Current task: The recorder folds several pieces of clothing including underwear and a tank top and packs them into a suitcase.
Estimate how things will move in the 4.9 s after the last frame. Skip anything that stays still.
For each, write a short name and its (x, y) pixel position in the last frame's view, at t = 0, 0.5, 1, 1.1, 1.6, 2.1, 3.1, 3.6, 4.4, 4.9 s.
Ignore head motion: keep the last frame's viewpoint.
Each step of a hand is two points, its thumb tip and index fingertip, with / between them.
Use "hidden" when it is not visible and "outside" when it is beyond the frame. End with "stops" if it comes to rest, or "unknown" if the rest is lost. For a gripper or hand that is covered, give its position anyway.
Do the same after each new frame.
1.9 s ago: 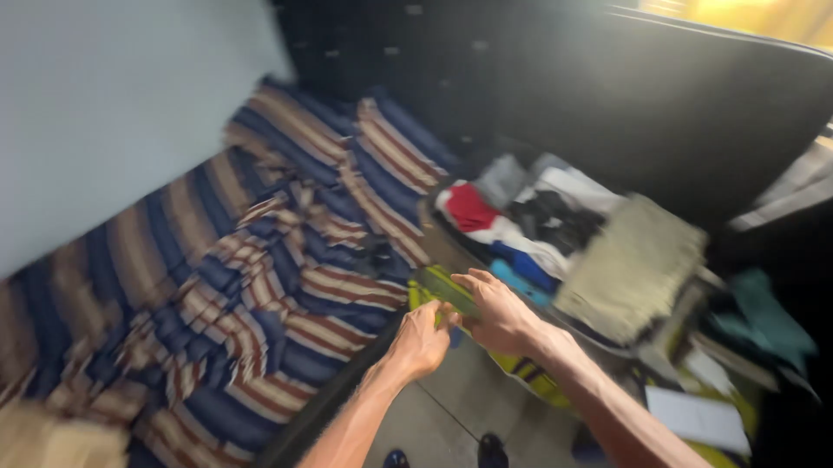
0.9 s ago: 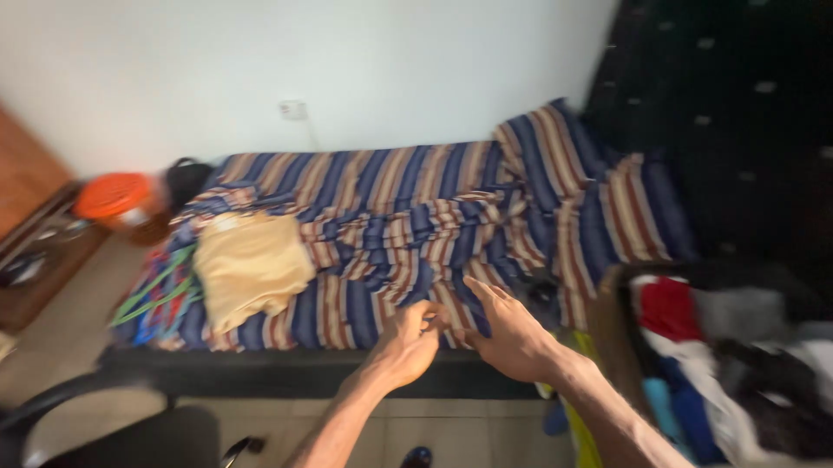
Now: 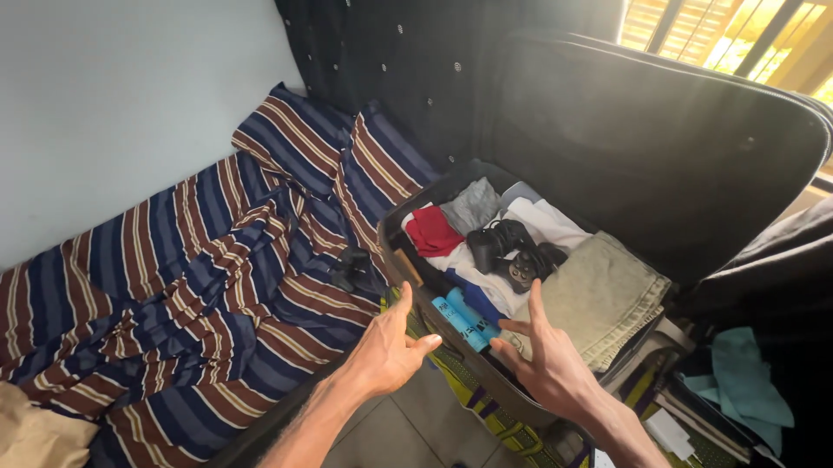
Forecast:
black wired game controller: (497, 242) (497, 242) (497, 242) (511, 236) (510, 241) (468, 198) (421, 189) (447, 148) (444, 203) (470, 165)
left hand: (435, 339)/(405, 288) (440, 309)/(422, 279) (461, 246)/(463, 232) (479, 236)/(482, 222) (492, 241)/(491, 215) (446, 193)/(457, 188) (377, 162)/(414, 162) (401, 111)/(424, 121) (415, 186)/(473, 183) (466, 185)/(466, 161)
right hand: (494, 345)/(531, 272) (479, 310)/(482, 277) (513, 249)/(561, 233) (514, 243)/(563, 236) (484, 230)/(508, 218) (474, 155)/(472, 171) (523, 144)/(522, 166) (461, 211)/(452, 228) (431, 152)/(446, 150) (466, 167)/(468, 158)

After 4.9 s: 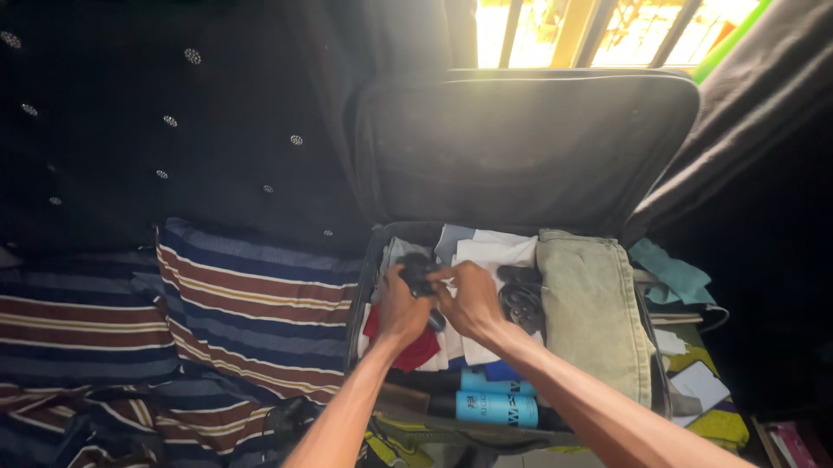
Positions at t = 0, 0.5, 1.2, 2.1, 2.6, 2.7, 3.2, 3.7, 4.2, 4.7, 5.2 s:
black wired game controller: (419, 277) (403, 271) (395, 264) (386, 277) stops
black wired game controller: (521, 298) (521, 298) (521, 298) (521, 298) (520, 299) (518, 296) (423, 277) (411, 272) (416, 276) (409, 289) (409, 295)
left hand: (436, 302)/(406, 273) (407, 287)/(383, 257) (404, 295)/(403, 261) (487, 325)/(473, 280) (532, 321)/(494, 303) (528, 314)/(492, 302) (441, 299)/(408, 279) (427, 298)/(395, 268) (425, 295)/(401, 264) (392, 292)/(382, 284) (367, 288)/(373, 280)
right hand: (439, 292)/(430, 280) (419, 281)/(419, 279) (418, 292)/(414, 278) (529, 298)/(532, 294) (544, 282)/(547, 280) (545, 283)/(548, 281) (445, 302)/(444, 308) (426, 296)/(424, 308) (417, 271)/(416, 293) (418, 283)/(420, 289) (418, 282)/(422, 296)

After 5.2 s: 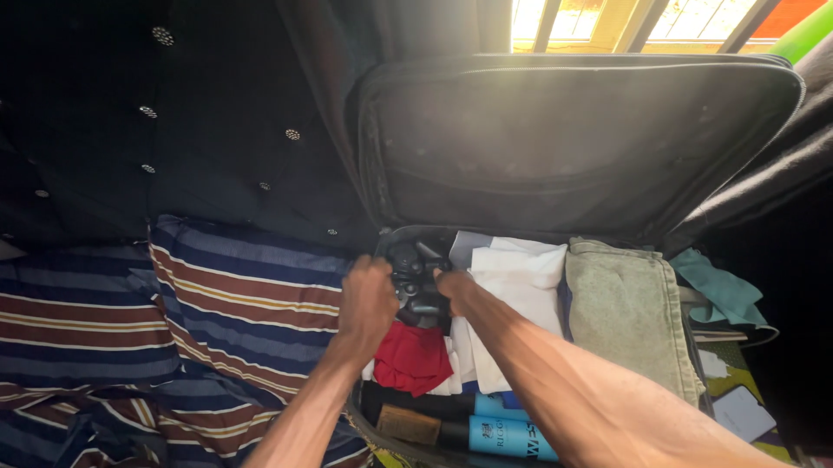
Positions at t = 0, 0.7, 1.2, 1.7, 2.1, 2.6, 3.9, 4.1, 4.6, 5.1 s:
left hand: (384, 285)/(390, 276) (420, 281)/(406, 267) (412, 274)/(402, 268) (411, 281)/(399, 271) (415, 285)/(408, 283) (408, 275)/(410, 261) (426, 323)/(398, 273) (423, 329)/(392, 282) (423, 355)/(421, 304) (410, 369)/(403, 307)
right hand: (434, 268)/(437, 282) (433, 265)/(444, 281) (428, 287)/(441, 279) (430, 280)/(449, 279) (429, 281)/(433, 282) (427, 282)/(429, 286) (426, 293)/(448, 292) (437, 293)/(461, 284) (440, 355)/(431, 303) (453, 357)/(462, 296)

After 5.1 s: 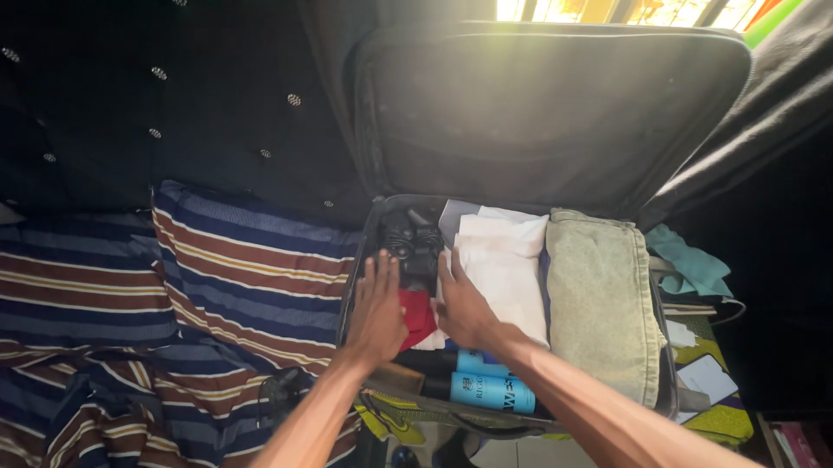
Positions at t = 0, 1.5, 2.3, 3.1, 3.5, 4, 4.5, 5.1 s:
left hand: (396, 316)/(392, 259) outside outside outside/(801, 420) outside unknown
right hand: (436, 306)/(447, 253) outside outside outside outside unknown

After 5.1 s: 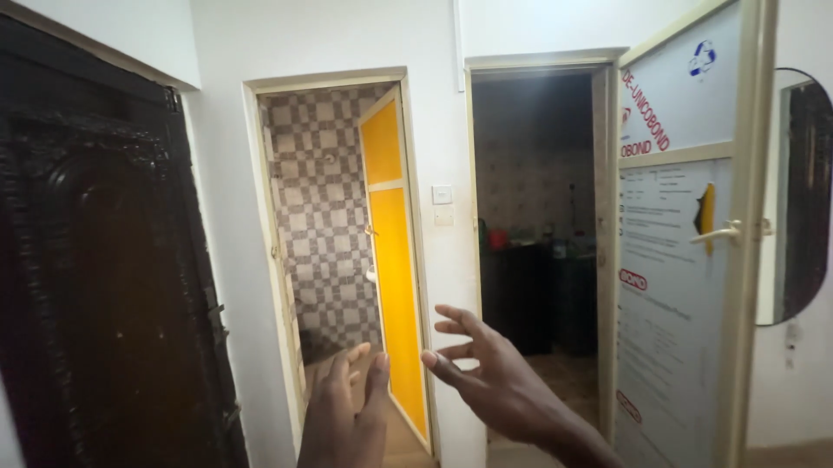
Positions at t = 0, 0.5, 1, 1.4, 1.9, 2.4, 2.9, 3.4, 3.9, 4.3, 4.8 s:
left hand: (385, 352)/(363, 346) (452, 245)/(431, 248) (495, 213)/(486, 206) (506, 211)/(506, 191) (502, 213)/(503, 191) (486, 244)/(475, 239) (486, 263)/(469, 266) (483, 266)/(472, 269) (452, 246)/(444, 255) (461, 220)/(454, 225) (493, 256)/(484, 248)
right hand: (422, 352)/(439, 308) (475, 258)/(494, 229) (501, 232)/(511, 200) (501, 226)/(512, 191) (509, 204)/(527, 163) (508, 238)/(513, 208) (515, 281)/(510, 257) (496, 285)/(502, 265) (463, 259)/(474, 240) (465, 223)/(481, 206) (488, 239)/(502, 236)

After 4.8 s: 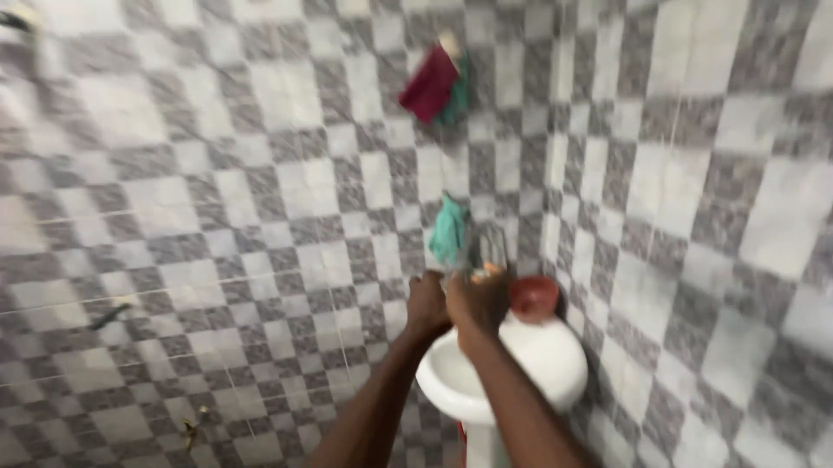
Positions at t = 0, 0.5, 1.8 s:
mint green bath glove: (448, 231) (468, 309) (482, 368)
left hand: (464, 306)/(439, 280) (471, 345)/(454, 332) (465, 319)/(473, 333)
right hand: (457, 281)/(489, 268) (485, 368)/(505, 354) (486, 315)/(475, 337)

